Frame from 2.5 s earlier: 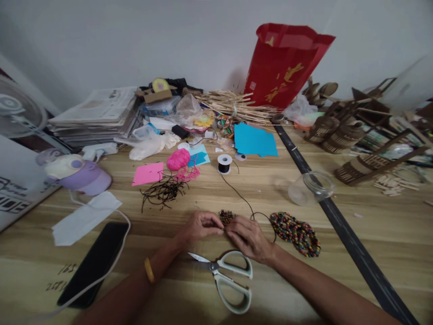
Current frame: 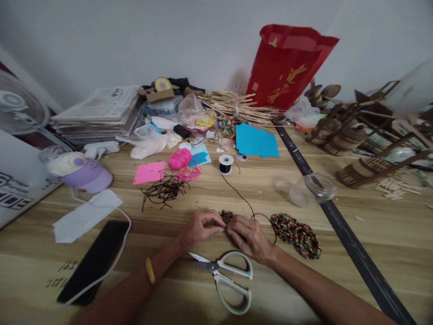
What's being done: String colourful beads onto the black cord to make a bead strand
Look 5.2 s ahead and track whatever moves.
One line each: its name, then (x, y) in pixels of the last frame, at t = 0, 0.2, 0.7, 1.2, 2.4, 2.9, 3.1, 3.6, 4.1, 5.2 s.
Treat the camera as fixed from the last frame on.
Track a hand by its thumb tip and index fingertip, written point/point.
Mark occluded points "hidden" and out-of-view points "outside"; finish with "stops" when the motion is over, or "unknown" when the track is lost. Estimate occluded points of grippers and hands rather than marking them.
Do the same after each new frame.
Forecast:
black cord: (254, 215) (255, 215) (254, 215) (254, 215) (254, 214) (249, 207) (248, 206) (248, 205) (249, 206) (252, 216)
right hand: (230, 231)/(226, 233) (230, 231)/(227, 233) (230, 231)/(227, 234) (228, 235)/(226, 233) (230, 232)/(226, 232) (236, 222)/(235, 224) (237, 219)/(237, 221) (235, 219)/(235, 223) (234, 219)/(233, 222) (232, 229)/(230, 232)

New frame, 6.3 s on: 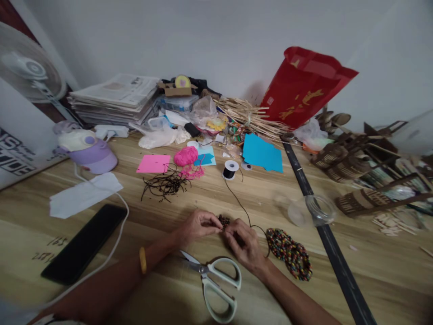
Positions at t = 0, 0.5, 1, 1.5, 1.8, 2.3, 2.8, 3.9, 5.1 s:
right hand: (228, 234)/(225, 237) (228, 234)/(226, 238) (228, 235)/(225, 237) (227, 234)/(225, 238) (227, 234)/(225, 238) (225, 236)/(224, 238) (222, 241)/(225, 239) (223, 238)/(224, 239) (227, 232)/(226, 235)

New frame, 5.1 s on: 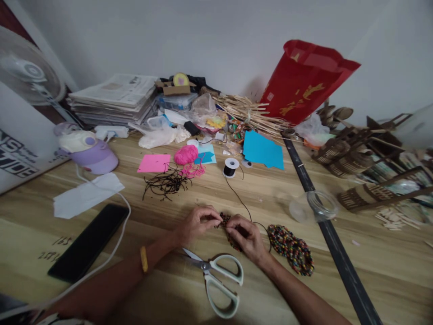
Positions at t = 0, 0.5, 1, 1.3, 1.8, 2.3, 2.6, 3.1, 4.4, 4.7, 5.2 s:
left hand: (220, 223)/(223, 223) (215, 225)/(218, 227) (215, 225)/(217, 228) (215, 224)/(218, 227) (220, 230)/(220, 227) stops

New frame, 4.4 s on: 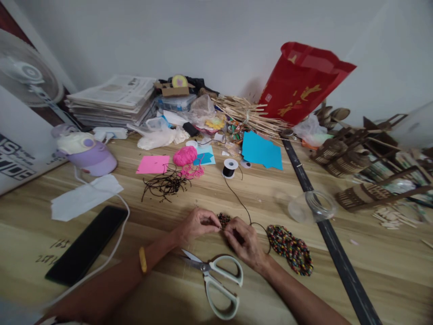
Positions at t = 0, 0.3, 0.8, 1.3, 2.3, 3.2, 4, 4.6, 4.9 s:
left hand: (220, 232)/(220, 229) (220, 233)/(220, 230) (221, 232)/(221, 230) (221, 234)/(220, 231) (222, 233)/(221, 234) (220, 228)/(220, 229) (216, 228)/(216, 230) (214, 225)/(217, 226) (218, 227)/(218, 225)

